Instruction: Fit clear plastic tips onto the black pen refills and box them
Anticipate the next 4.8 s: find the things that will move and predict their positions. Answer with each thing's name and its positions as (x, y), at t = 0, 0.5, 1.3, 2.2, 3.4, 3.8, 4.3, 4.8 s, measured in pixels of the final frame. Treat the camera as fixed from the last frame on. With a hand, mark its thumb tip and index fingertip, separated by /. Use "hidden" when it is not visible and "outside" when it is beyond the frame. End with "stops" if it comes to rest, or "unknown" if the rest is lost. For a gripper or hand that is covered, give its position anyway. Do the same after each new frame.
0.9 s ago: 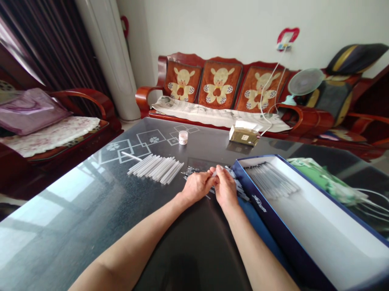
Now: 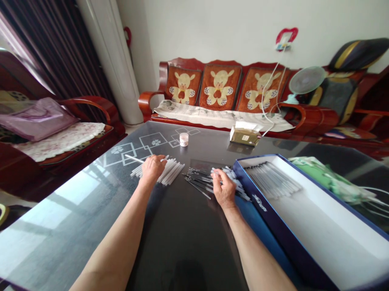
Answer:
translucent pen barrel: hidden hidden hidden hidden (218, 173) (203, 171) (192, 171) (190, 172)
left hand: (166, 161)/(165, 158) (179, 162)/(179, 160) (192, 167)/(192, 165) (191, 167)/(192, 165) (206, 180)/(209, 178) (202, 172)/(202, 170) (208, 176)/(208, 172) (207, 175)/(204, 172)
right hand: (214, 175)/(214, 170) (215, 174)/(212, 168) (230, 173)/(225, 168) (251, 178)/(253, 185) (210, 175)/(213, 173) (225, 170)/(223, 171) (216, 173)/(212, 178) (213, 176)/(211, 172)

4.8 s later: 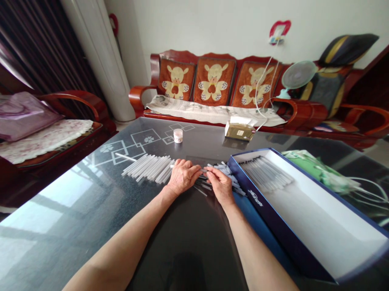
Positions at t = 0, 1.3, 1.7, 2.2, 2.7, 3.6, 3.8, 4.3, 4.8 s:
translucent pen barrel: (185, 169) (185, 169) (186, 169) (184, 168) (185, 169) (185, 167) (173, 161) (186, 162) (200, 163)
black pen refill: hidden hidden (203, 171) (211, 169) (204, 175) hidden hidden hidden hidden
left hand: (202, 172)/(199, 169) (201, 172)/(198, 170) (201, 172)/(198, 170) (200, 171)/(197, 169) (201, 172)/(198, 170) (199, 171)/(198, 167) (186, 161)/(185, 157) (194, 164)/(199, 160) (190, 155)/(187, 155)
right hand: (208, 172)/(206, 168) (208, 171)/(206, 171) (208, 171)/(205, 173) (221, 170)/(220, 166) (209, 174)/(206, 169) (208, 174)/(205, 172) (214, 171)/(212, 169) (210, 172)/(207, 166) (216, 169)/(212, 165)

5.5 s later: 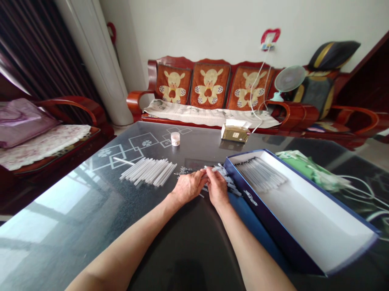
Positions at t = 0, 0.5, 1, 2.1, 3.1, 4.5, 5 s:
translucent pen barrel: (199, 174) (205, 177) (176, 164) hidden hidden hidden hidden
translucent pen barrel: hidden hidden hidden hidden hidden (210, 170) (194, 171)
left hand: (206, 178)/(204, 174) (210, 178)/(211, 186) (178, 163)/(176, 169) (182, 165)/(182, 166) (184, 165)/(186, 165) (201, 176)/(204, 171) (200, 173)/(202, 169)
right hand: (209, 169)/(207, 169) (215, 166)/(210, 169) (218, 169)/(212, 169) (214, 171)/(211, 165) (241, 176)/(245, 184) (206, 171)/(207, 170) (213, 167)/(212, 171)

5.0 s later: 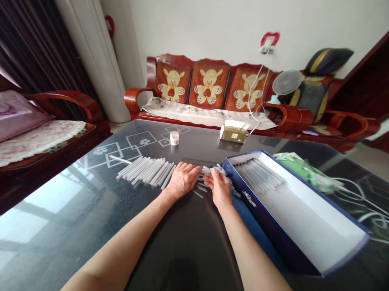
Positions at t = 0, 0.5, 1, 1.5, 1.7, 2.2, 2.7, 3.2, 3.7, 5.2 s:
translucent pen barrel: (193, 171) (182, 174) (182, 174) (182, 175) (182, 174) (182, 174) (181, 173) (181, 173) (182, 173) (185, 168)
black pen refill: hidden hidden hidden hidden hidden hidden (207, 172) (207, 169) (200, 180) hidden
left hand: (200, 174)/(201, 169) (200, 175)/(197, 174) (200, 175)/(195, 174) (200, 175)/(195, 175) (200, 176)/(196, 175) (200, 177)/(197, 175) (199, 175)/(195, 173) (199, 174)/(194, 173) (200, 175)/(197, 174) (193, 171)/(199, 166)
right hand: (212, 168)/(211, 172) (204, 173)/(204, 170) (203, 174)/(203, 170) (203, 174)/(202, 170) (204, 172)/(203, 176) (204, 171)/(203, 179) (216, 172)/(216, 169) (216, 168)/(213, 169) (203, 175)/(201, 174) (201, 174)/(200, 168)

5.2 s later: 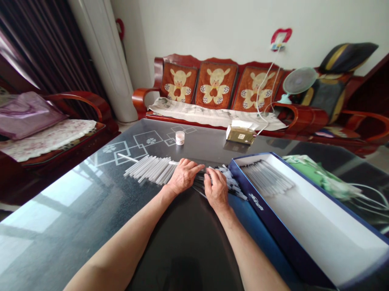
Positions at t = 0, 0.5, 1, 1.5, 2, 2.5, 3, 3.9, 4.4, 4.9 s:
translucent pen barrel: (191, 168) (195, 164) (190, 162) (204, 172) (207, 175) (198, 169) (153, 160) hidden hidden hidden
left hand: (198, 171)/(204, 167) (201, 172)/(205, 165) (191, 157)/(195, 156) (208, 176)/(206, 174) (211, 177)/(208, 185) (201, 170)/(201, 173) (156, 160)/(156, 162) (183, 167)/(186, 164) stops
right hand: (207, 175)/(206, 169) (211, 173)/(210, 170) (199, 181)/(197, 180) (215, 168)/(213, 169) (215, 169)/(214, 170) (220, 171)/(218, 169) (211, 175)/(210, 172) (226, 171)/(224, 170) (255, 178)/(253, 180) (255, 184)/(255, 189)

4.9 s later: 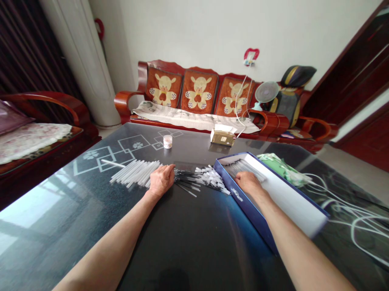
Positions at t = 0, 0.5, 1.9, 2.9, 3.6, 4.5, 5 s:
translucent pen barrel: hidden (218, 162) (175, 175) (172, 175) stops
black pen refill: hidden hidden hidden hidden hidden (190, 175) (199, 173)
left hand: (171, 170)/(174, 167) (180, 173)/(181, 168) (191, 179)/(190, 175) (188, 177)/(186, 175) stops
right hand: (236, 180)/(236, 184) (214, 162)/(221, 149) (196, 175)/(195, 183) (193, 179)/(193, 173) (196, 175)/(193, 178) (195, 176)/(192, 178) (210, 174)/(209, 171)

